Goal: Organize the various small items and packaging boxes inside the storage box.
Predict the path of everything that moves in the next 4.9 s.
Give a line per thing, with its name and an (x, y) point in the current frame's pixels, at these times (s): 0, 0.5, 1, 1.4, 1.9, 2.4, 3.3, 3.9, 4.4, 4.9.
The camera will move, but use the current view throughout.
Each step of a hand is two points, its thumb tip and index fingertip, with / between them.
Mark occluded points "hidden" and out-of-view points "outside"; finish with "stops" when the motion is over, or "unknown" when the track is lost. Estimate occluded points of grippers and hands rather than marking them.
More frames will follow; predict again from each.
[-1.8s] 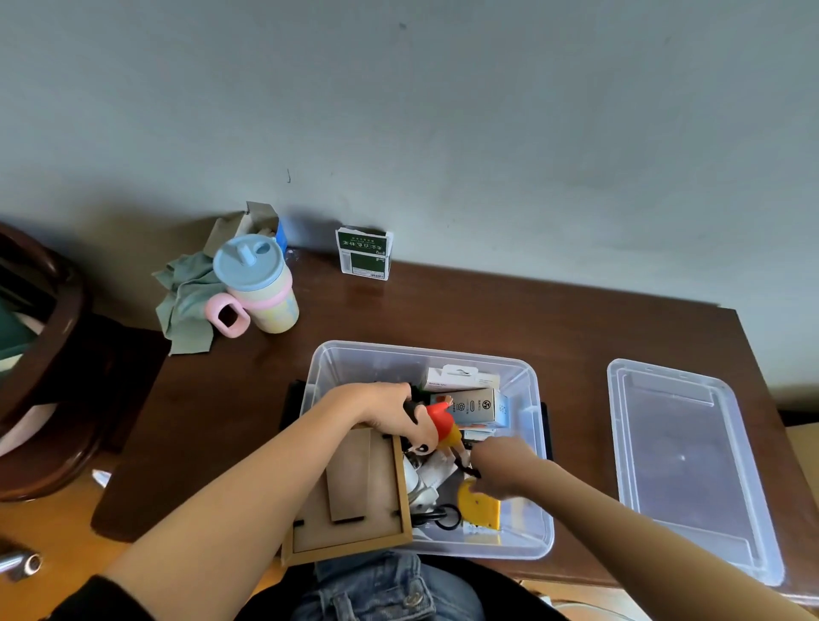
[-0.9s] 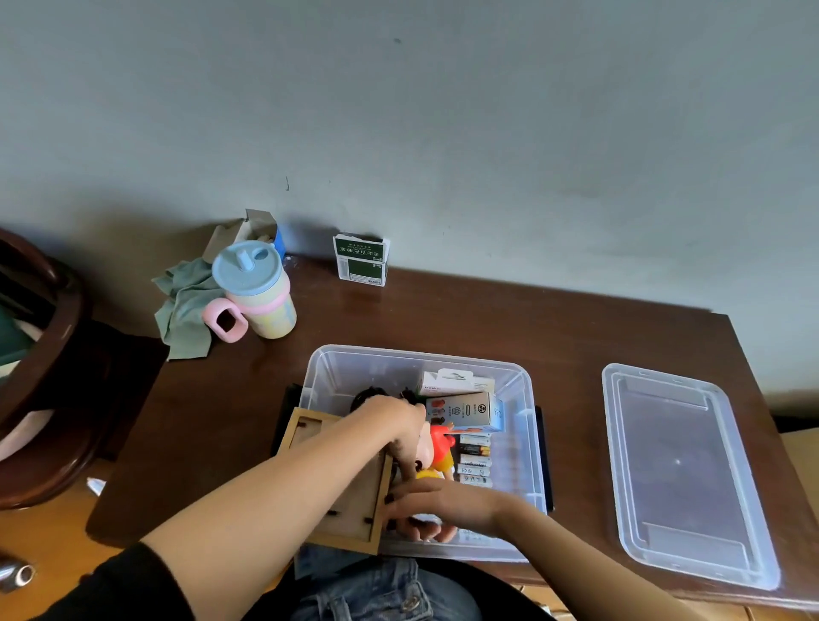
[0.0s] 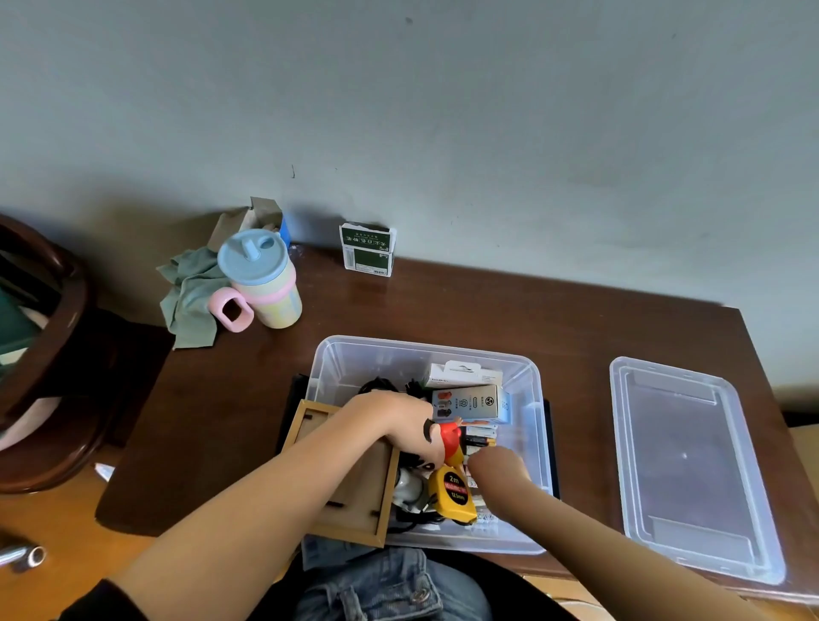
cartoon figurine with red shirt: (447, 439) (445, 441) (440, 435) (441, 436) (445, 440) (447, 442) (446, 436) (451, 429) (444, 423) (443, 424)
left hand: (445, 454)/(418, 443) (419, 434)/(429, 406) (425, 429)/(436, 398) (426, 433)/(436, 397) (427, 442)/(441, 402) (427, 441)/(443, 402) (421, 434)/(428, 405) (448, 449)/(427, 399) (433, 437)/(425, 408) (436, 439)/(424, 413)
right hand: (495, 473)/(484, 470) (401, 382)/(384, 378) (365, 401)/(366, 400) (367, 395)/(370, 392) (390, 392)/(394, 395) (377, 393)/(380, 391) (392, 376)/(399, 368) (501, 469)/(495, 466) (502, 482)/(492, 477) (497, 484)/(489, 480)

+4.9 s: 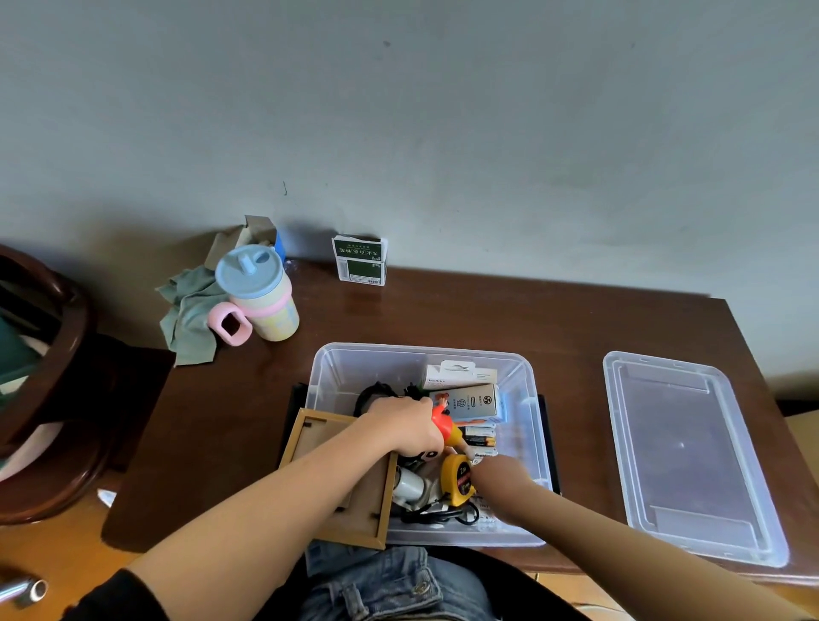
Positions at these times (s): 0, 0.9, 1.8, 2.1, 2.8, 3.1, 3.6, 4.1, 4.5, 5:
cartoon figurine with red shirt: (442, 424) (442, 425) (386, 401) stops
wooden photo frame: (348, 492) (348, 492) (348, 492) (348, 492) (348, 492) (348, 492) (348, 492) (348, 492) (348, 492) (333, 473)
yellow tape measure: (457, 479) (458, 478) (429, 467) (425, 456) stops
light blue Q88 box: (467, 403) (467, 403) (493, 406) (485, 399) (427, 389) (426, 390) (426, 392) (425, 394) (424, 392) (433, 395)
black and gold battery: (480, 439) (480, 439) (480, 439) (479, 430) (476, 409) stops
left hand: (435, 439)/(422, 414) (428, 443)/(423, 411) (484, 402)/(492, 375) (477, 407)/(482, 376) (415, 408)/(412, 363) (418, 408)/(413, 363) (415, 406)/(412, 365) (416, 406)/(412, 366) (415, 406)/(416, 363) (398, 432)/(378, 429)
right hand: (499, 482)/(490, 479) (496, 475)/(470, 444) (431, 471)/(426, 461) (464, 476)/(462, 489) (470, 415)/(474, 420) (476, 421)/(471, 409) (474, 445)/(463, 424) (481, 483)/(455, 478) (485, 488)/(465, 484) (457, 469)/(447, 477)

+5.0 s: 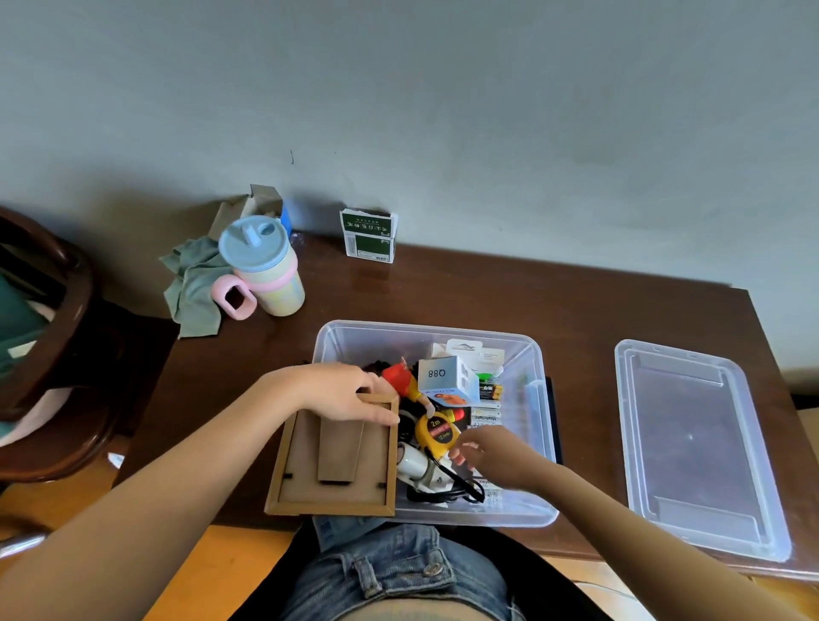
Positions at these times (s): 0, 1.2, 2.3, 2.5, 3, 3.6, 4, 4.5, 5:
wooden photo frame: (337, 456) (474, 449) (492, 470) stops
flat light blue packet: (343, 530) (349, 491) (370, 402) (376, 379) (337, 434) stops
orange cartoon puzzle cube: hidden (353, 474) (353, 474) (353, 474) (332, 491) (346, 487) (403, 421) (357, 378) hidden
pink box with clear lid: hidden hidden hidden hidden hidden hidden (354, 461) (369, 460) (387, 402)
left hand: (403, 414)/(382, 411) (375, 462)/(379, 413) (365, 340)/(351, 345) (359, 359)/(347, 355) (358, 471)/(364, 408) (373, 461)/(380, 405) (386, 470)/(377, 383) (367, 481)/(405, 402) (387, 416)/(402, 332)
right hand: (460, 452)/(450, 459) (490, 416)/(488, 434) (408, 383)/(412, 393) (419, 363)/(417, 377) (368, 419)/(384, 436) (353, 438)/(373, 450) (412, 386)/(418, 397) (385, 350)/(394, 380) (443, 351)/(434, 364)

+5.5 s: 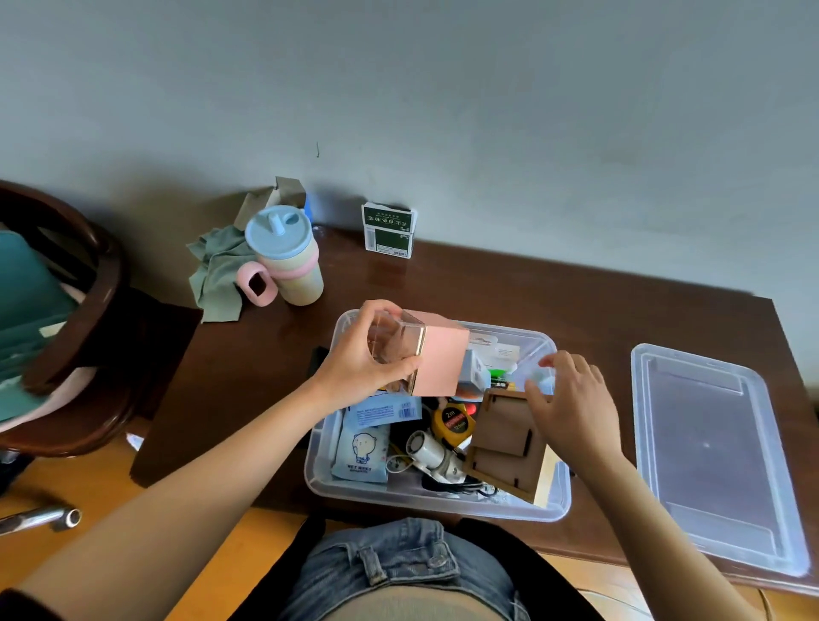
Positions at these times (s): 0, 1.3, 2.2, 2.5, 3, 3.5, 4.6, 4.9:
wooden photo frame: (512, 444) (450, 464) (375, 441) (374, 441) (373, 432) (380, 442) (378, 462) (374, 464)
pink box with clear lid: (420, 352) (386, 347) (372, 350) (373, 347) (362, 339) stops
coiled black cable: (457, 485) (457, 485) (457, 485) (457, 485) (457, 485) (457, 485) (457, 485) (440, 468)
left hand: (418, 361)/(403, 313) (376, 377)/(384, 309) (373, 369)/(370, 297) (376, 370)/(370, 329) (417, 425)/(414, 369) (399, 407)/(410, 392) (419, 386)/(449, 362) (419, 385)/(442, 375)
right hand: (531, 377)/(540, 360) (476, 414)/(472, 425) (400, 395)/(401, 401) (405, 388)/(405, 402) (411, 381)/(407, 398) (432, 472)/(468, 477) (433, 396)/(427, 400) (437, 450)/(432, 425)

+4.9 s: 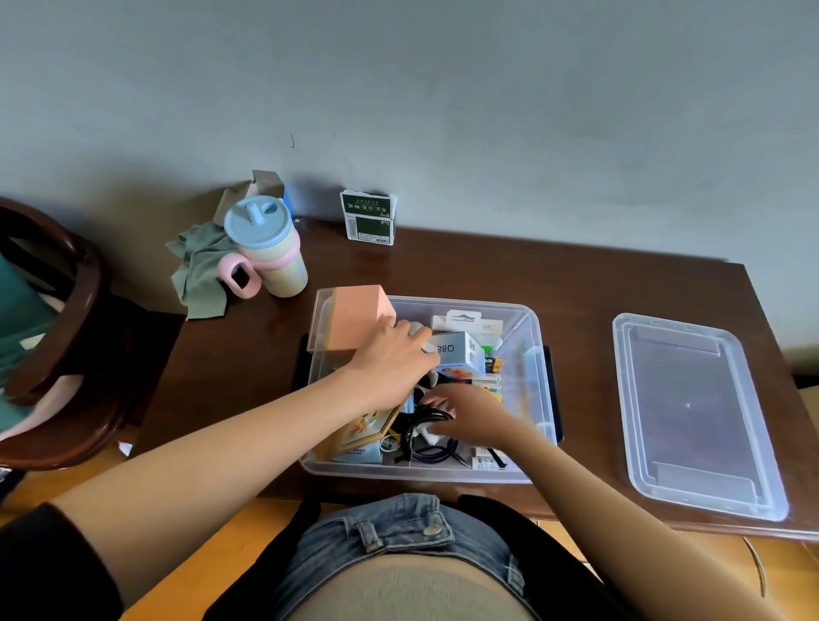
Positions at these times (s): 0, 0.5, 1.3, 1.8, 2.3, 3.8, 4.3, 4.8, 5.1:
wooden photo frame: (362, 428) (357, 423) (324, 412) (321, 409) (313, 411) hidden (384, 413) stops
white and silver plug-in device: hidden (416, 335) (403, 332) (399, 330) (391, 331) (447, 394) stops
coiled black cable: (430, 435) (427, 446) hidden hidden (423, 460) stops
left hand: (407, 361)/(428, 351) (406, 369)/(436, 360) (395, 372)/(435, 361) (397, 372)/(432, 361) (398, 368)/(437, 359) (456, 358)/(449, 335) (449, 348)/(451, 333) (460, 358)/(464, 319) (452, 352)/(452, 315)
right hand: (429, 425)/(422, 403) (440, 425)/(449, 429) (386, 437)/(397, 432) (367, 451)/(377, 443) (378, 439)/(388, 439) (497, 366)/(494, 375) (492, 365)/(485, 375) (493, 361)/(487, 370) (462, 389)/(463, 401)

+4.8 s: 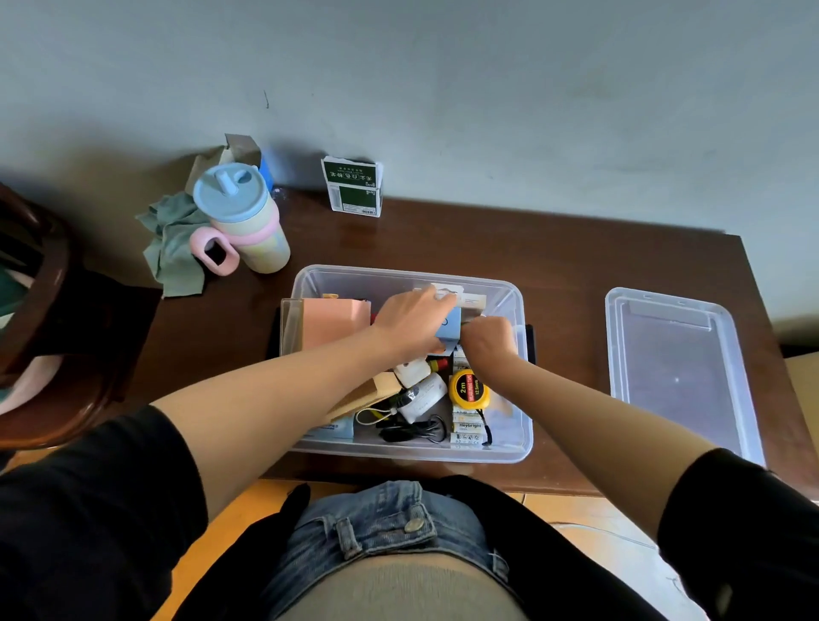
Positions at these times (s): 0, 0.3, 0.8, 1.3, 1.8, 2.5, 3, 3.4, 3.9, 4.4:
wooden photo frame: (362, 394) (362, 394) (362, 394) (362, 394) (362, 394) (362, 394) (362, 394) (362, 394) (362, 394) (299, 411)
light blue Q88 box: (445, 327) (438, 321) (434, 316) (433, 328) (439, 333) (430, 335) stops
pink box with clear lid: (326, 324) (326, 324) (326, 324) (326, 324) (326, 324) (326, 324) (322, 395) (383, 372) (443, 393) (453, 397)
left hand: (449, 337)/(453, 296) (440, 330)/(440, 292) (433, 328)/(433, 289) (428, 338)/(425, 306) (433, 340)/(431, 309) (377, 334)/(373, 312) (355, 343)/(321, 323) (400, 347)/(395, 303) (357, 451)/(379, 387) (338, 384)/(338, 380)
right hand: (483, 338)/(477, 348) (451, 367)/(452, 379) (411, 358)/(411, 351) (403, 371)/(402, 366) (409, 375)/(411, 385) (401, 370)/(404, 388) (356, 347)/(353, 370) (407, 313)/(397, 350) (441, 353)/(441, 357) (436, 328)/(443, 323)

